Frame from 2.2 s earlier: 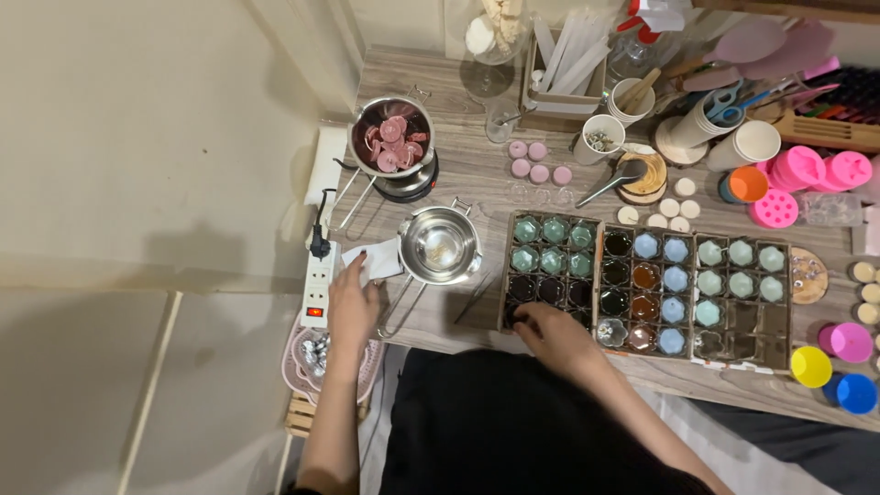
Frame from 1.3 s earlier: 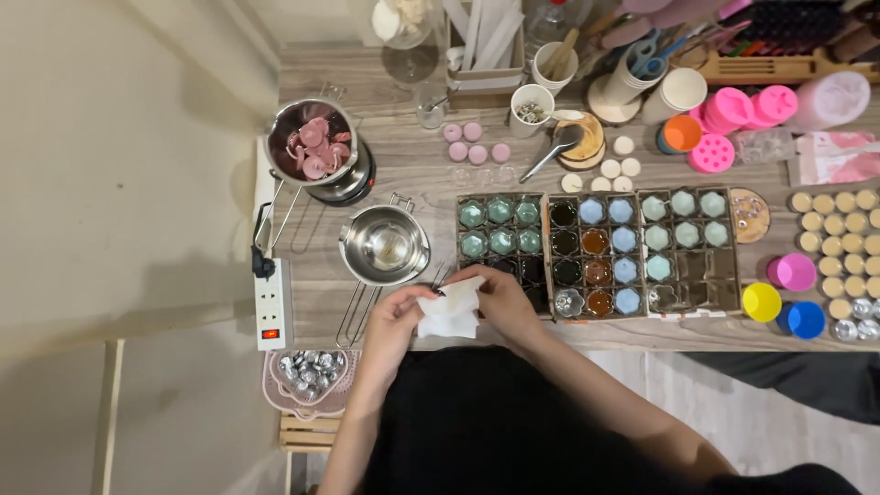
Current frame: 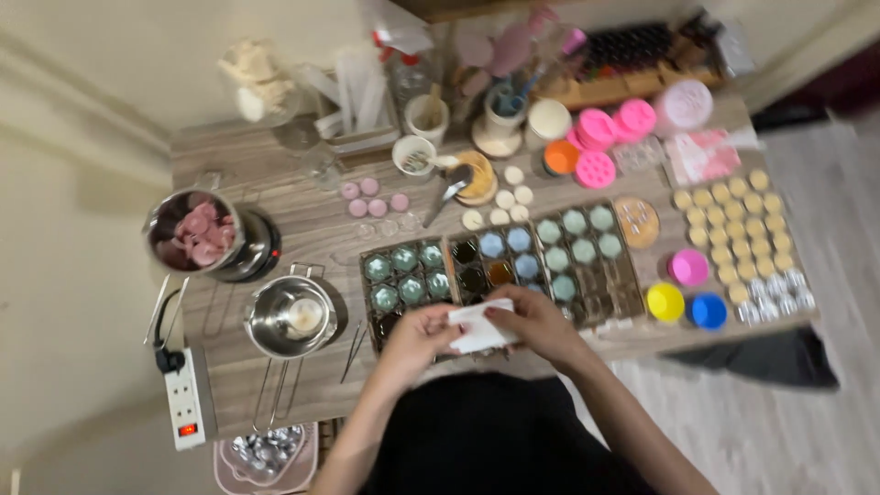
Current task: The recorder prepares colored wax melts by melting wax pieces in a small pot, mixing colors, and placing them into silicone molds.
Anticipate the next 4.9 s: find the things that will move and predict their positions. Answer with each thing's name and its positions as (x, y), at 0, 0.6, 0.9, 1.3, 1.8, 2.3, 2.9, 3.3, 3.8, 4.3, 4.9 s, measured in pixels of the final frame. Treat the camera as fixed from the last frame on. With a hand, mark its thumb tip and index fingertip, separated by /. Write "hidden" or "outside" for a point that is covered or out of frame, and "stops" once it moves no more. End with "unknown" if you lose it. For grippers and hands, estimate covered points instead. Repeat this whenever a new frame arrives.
white paper tissue: (480, 326) (380, 278) (358, 264) (307, 302) (302, 289) (314, 292) stops
empty steel melting pot: (291, 318) (291, 318) (258, 303) (208, 350) (220, 331) (231, 341) (237, 336) stops
metal spoon: (450, 193) (450, 193) (450, 193) (450, 193) (450, 193) (446, 177) (432, 150) (341, 224) (206, 195) (153, 194) (170, 200)
steel pot with pink wax pieces: (193, 231) (193, 231) (193, 231) (193, 231) (193, 231) (193, 231) (193, 231) (193, 231) (193, 231) (188, 212) (186, 215)
left hand: (460, 326)/(468, 318) (288, 362)/(247, 362) (260, 366)/(252, 375) (216, 418)/(206, 432) (231, 392)/(224, 406) (250, 395)/(235, 411) (108, 400)/(81, 399) (159, 327)/(94, 315) (163, 312)/(119, 300) (161, 304)/(143, 294) (170, 290)/(165, 289)
right hand: (487, 311)/(482, 309) (381, 260)/(382, 251) (358, 243)/(360, 245) (294, 276)/(292, 282) (312, 271)/(310, 257) (430, 185)/(434, 186) (429, 171)/(437, 163) (357, 192)/(336, 205) (219, 166)/(216, 171) (148, 181)/(148, 177) (160, 198)/(153, 192)

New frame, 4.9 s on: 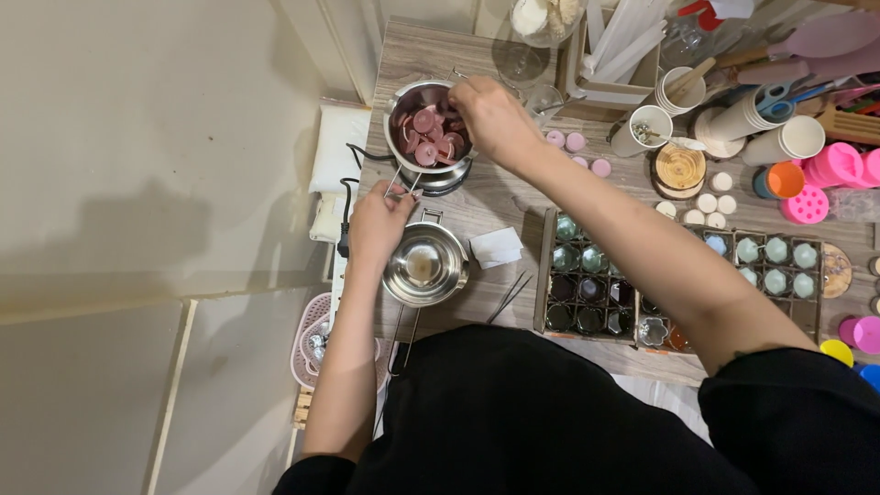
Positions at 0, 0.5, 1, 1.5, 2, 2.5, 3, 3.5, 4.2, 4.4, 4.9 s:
metal spoon: (452, 110) (452, 133) (428, 119) (436, 114) (427, 131) (417, 129) (405, 126) (419, 122) (441, 104) (442, 112) (448, 114)
right hand: (460, 107)/(454, 98) (456, 116)/(455, 113) (440, 116)/(434, 108) (451, 111)/(448, 106) (449, 133)/(434, 121) (437, 129)/(426, 122) (416, 122)/(412, 115) (432, 115)/(429, 111) (452, 105)/(445, 95) (453, 113)/(448, 104) (455, 112)/(452, 104)

